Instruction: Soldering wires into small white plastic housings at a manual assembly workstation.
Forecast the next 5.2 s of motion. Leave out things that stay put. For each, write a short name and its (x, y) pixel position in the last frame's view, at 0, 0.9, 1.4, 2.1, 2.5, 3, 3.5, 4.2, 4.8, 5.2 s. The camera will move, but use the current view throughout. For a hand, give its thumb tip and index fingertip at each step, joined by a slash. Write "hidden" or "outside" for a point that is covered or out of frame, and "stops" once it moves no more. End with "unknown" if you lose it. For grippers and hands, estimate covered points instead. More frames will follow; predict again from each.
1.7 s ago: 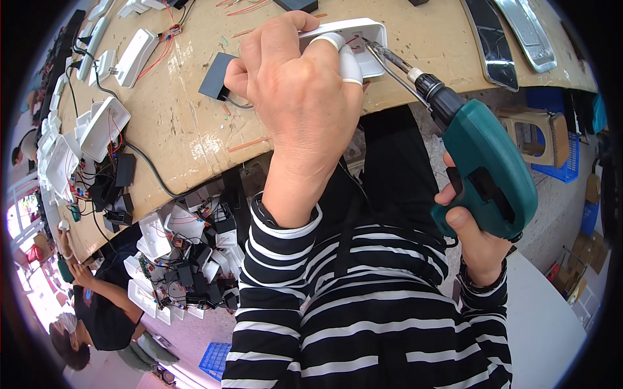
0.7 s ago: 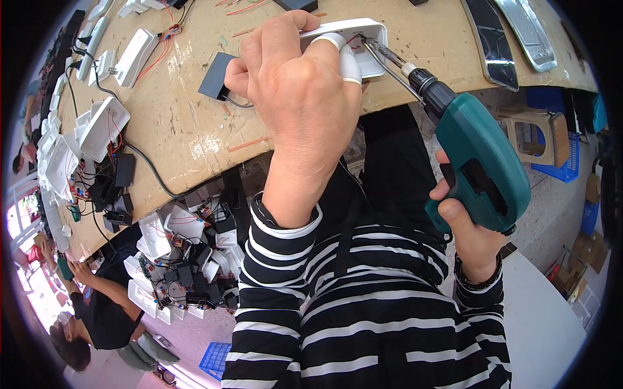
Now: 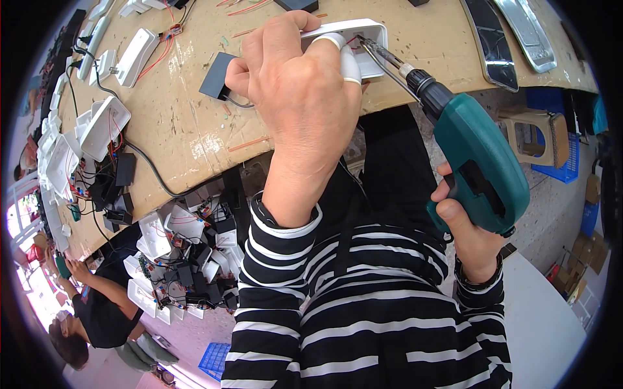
green soldering gun: (475, 160) (475, 166) (473, 161) (495, 186) (524, 182) (543, 167) (533, 149) (527, 142) (533, 144) (532, 144)
white plastic housing: (349, 48) (350, 47) (349, 48) (350, 49) (336, 50) (336, 32) (45, 156) (52, 151) (63, 170) (66, 163)
white plastic housing with red wires: (104, 126) (104, 126) (104, 126) (104, 126) (104, 126) (104, 126) (104, 126) (104, 126) (95, 146) (96, 143)
left hand: (344, 53)/(339, 43) (340, 55)/(335, 45) (342, 55)/(335, 47) (345, 52)/(338, 44) (336, 71)/(317, 39) (319, 77)/(310, 17) (62, 157)/(43, 175) (117, 147)/(85, 143) (96, 165)/(91, 159) (99, 178)/(93, 170)
right hand: (434, 204)/(452, 168) (435, 215)/(460, 153) (433, 209)/(458, 147) (453, 232)/(477, 160) (494, 229)/(509, 148) (529, 203)/(531, 143) (523, 184)/(523, 126) (518, 174)/(516, 120) (524, 177)/(522, 125) (525, 177)/(521, 123)

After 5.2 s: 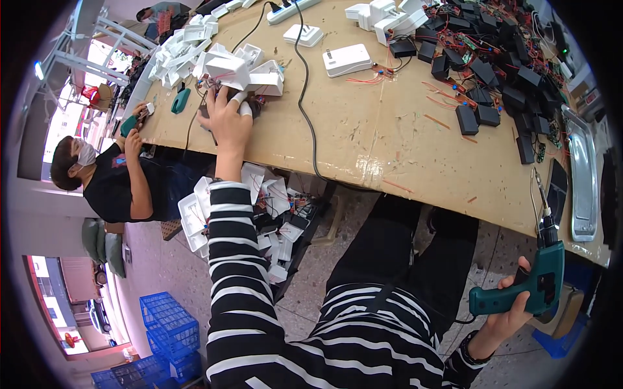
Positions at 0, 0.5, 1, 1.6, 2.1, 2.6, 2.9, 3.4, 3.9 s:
green soldering gun: (541, 275) (547, 253) (550, 246) (550, 274) stops
white plastic housing: (303, 35) (303, 35) (304, 8) (471, 176) (461, 159) stops
black module with wired circuit board: (466, 120) (466, 120) (466, 120) (466, 120) (475, 108) (485, 95) (435, 8) (341, 116) (388, 157)
white plastic housing with red wires: (264, 82) (283, 102) stops
left hand: (241, 106)/(241, 95) (290, 32)/(290, 24) (296, 7)/(297, 1) (476, 190)/(484, 162) (481, 156)/(484, 147) (459, 100)/(462, 78) outside (327, 99)/(327, 97) (409, 106)/(402, 89)
right hand: (528, 292)/(541, 262) (531, 272)/(544, 243) (536, 263)/(545, 236) (536, 293)/(548, 261) (533, 297)/(545, 265) (535, 293)/(546, 264) (533, 294)/(546, 265) (530, 293)/(543, 260) (530, 295)/(543, 261)

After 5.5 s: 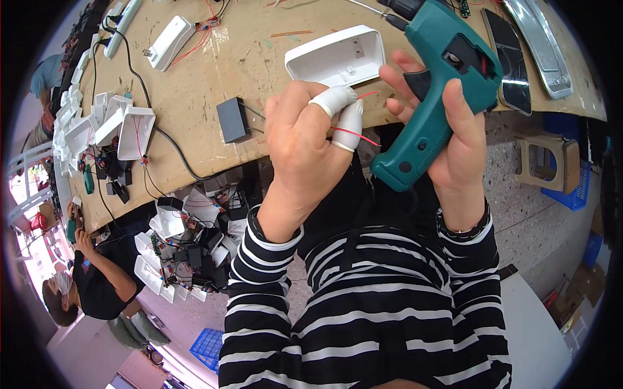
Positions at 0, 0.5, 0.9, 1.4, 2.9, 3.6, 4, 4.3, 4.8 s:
green soldering gun: (450, 68) (471, 136) (464, 124) (530, 184) (478, 160) (476, 156) stops
white plastic housing: (335, 58) (335, 58) (335, 58) (340, 57) (349, 53) stops
left hand: (352, 111)/(347, 100) (355, 106)/(349, 96) (359, 105)/(353, 95) (348, 83)/(340, 77) (350, 68)/(344, 56) stops
right hand: (459, 76)/(420, 47) (394, 168)/(429, 106) (391, 158)/(414, 107) (480, 209)/(506, 150) (444, 196)/(461, 148) (443, 191)/(463, 141) (441, 192)/(459, 154) stops

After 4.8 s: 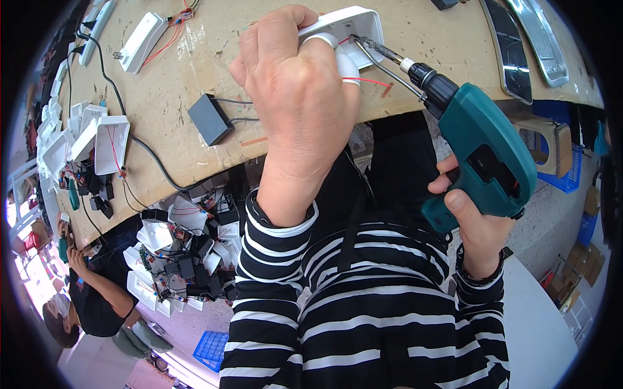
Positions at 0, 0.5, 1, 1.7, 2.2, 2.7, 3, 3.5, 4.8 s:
green soldering gun: (483, 148) (483, 153) (487, 155) (523, 183) (529, 184) (526, 185) (519, 187) (499, 177) (488, 142)
left hand: (339, 55)/(332, 41) (338, 57)/(330, 42) (339, 54)/(333, 40) (338, 90)/(337, 62) (351, 99)/(355, 89) (337, 80)/(343, 68) (332, 55)/(326, 49) (329, 45)/(328, 38) (337, 44)/(338, 38)
right hand: (447, 193)/(465, 143) (445, 197)/(467, 143) (449, 201)/(471, 145) (488, 227)/(505, 155) (494, 225)/(511, 155) (493, 226)/(510, 157) (486, 231)/(502, 159) (462, 221)/(477, 151) (448, 188)/(468, 133)

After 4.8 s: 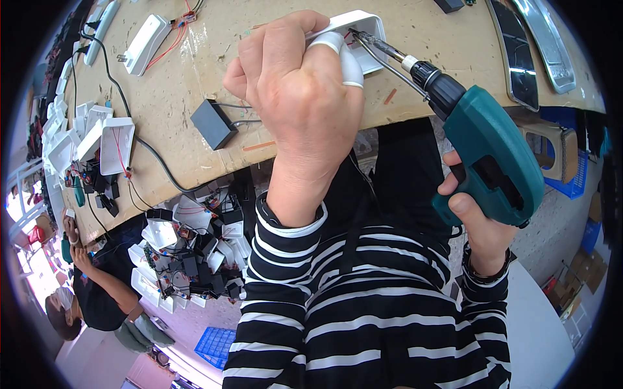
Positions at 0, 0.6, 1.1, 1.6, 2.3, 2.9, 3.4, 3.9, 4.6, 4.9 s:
green soldering gun: (490, 151) (487, 153) (486, 155) (487, 160) (483, 156) (485, 163) (481, 160) (487, 172) (507, 191) (510, 194)
white plastic housing: (346, 42) (344, 42) (345, 42) (344, 42) (344, 42) (344, 42) (346, 42) (346, 43) (341, 38) (334, 33)
left hand: (338, 50)/(339, 43) (332, 50)/(331, 42) (339, 50)/(338, 43) (339, 51)/(338, 43) (338, 50)/(337, 42) (338, 51)/(339, 41) (341, 51)/(339, 39) (339, 50)/(340, 41) (327, 46)/(325, 31) (317, 44)/(316, 27)
right hand: (447, 196)/(470, 141) (448, 200)/(470, 142) (446, 202)/(469, 141) (444, 209)/(471, 141) (440, 196)/(459, 153) (442, 207)/(469, 147) (439, 206)/(469, 137) (443, 219)/(471, 147) (468, 234)/(492, 159) (471, 235)/(495, 160)

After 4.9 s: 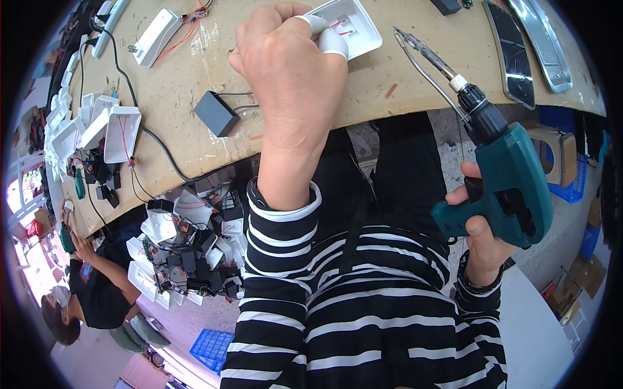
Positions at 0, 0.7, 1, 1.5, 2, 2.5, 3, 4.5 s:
green soldering gun: (509, 181) (519, 180) (520, 171) (528, 166) (528, 160) (536, 163) (540, 173) (468, 75)
white plastic housing: (340, 29) (297, 22) (54, 124) (87, 140) (91, 145) stops
black module with wired circuit board: (216, 114) (216, 114) (155, 128) hidden hidden hidden hidden hidden
white plastic housing: (157, 37) (157, 37) (157, 37) (157, 37) (168, 34) (304, 26) (328, 55) (328, 55)
black module with wired circuit board: hidden outside outside outside outside outside outside (216, 121)
left hand: (324, 39)/(323, 23) (298, 50)/(259, 19) (59, 138)/(54, 124) (87, 143)/(68, 147) (164, 32)/(166, 13) (298, 70)/(274, 11) (232, 61)/(209, 39) (335, 105)/(344, 80)
right hand: (473, 221)/(494, 151) (489, 210)/(510, 149) (489, 199)/(508, 142) (493, 198)/(513, 138) (498, 190)/(516, 132) (508, 191)/(524, 134) (511, 199)/(530, 144) (482, 97)/(437, 47)

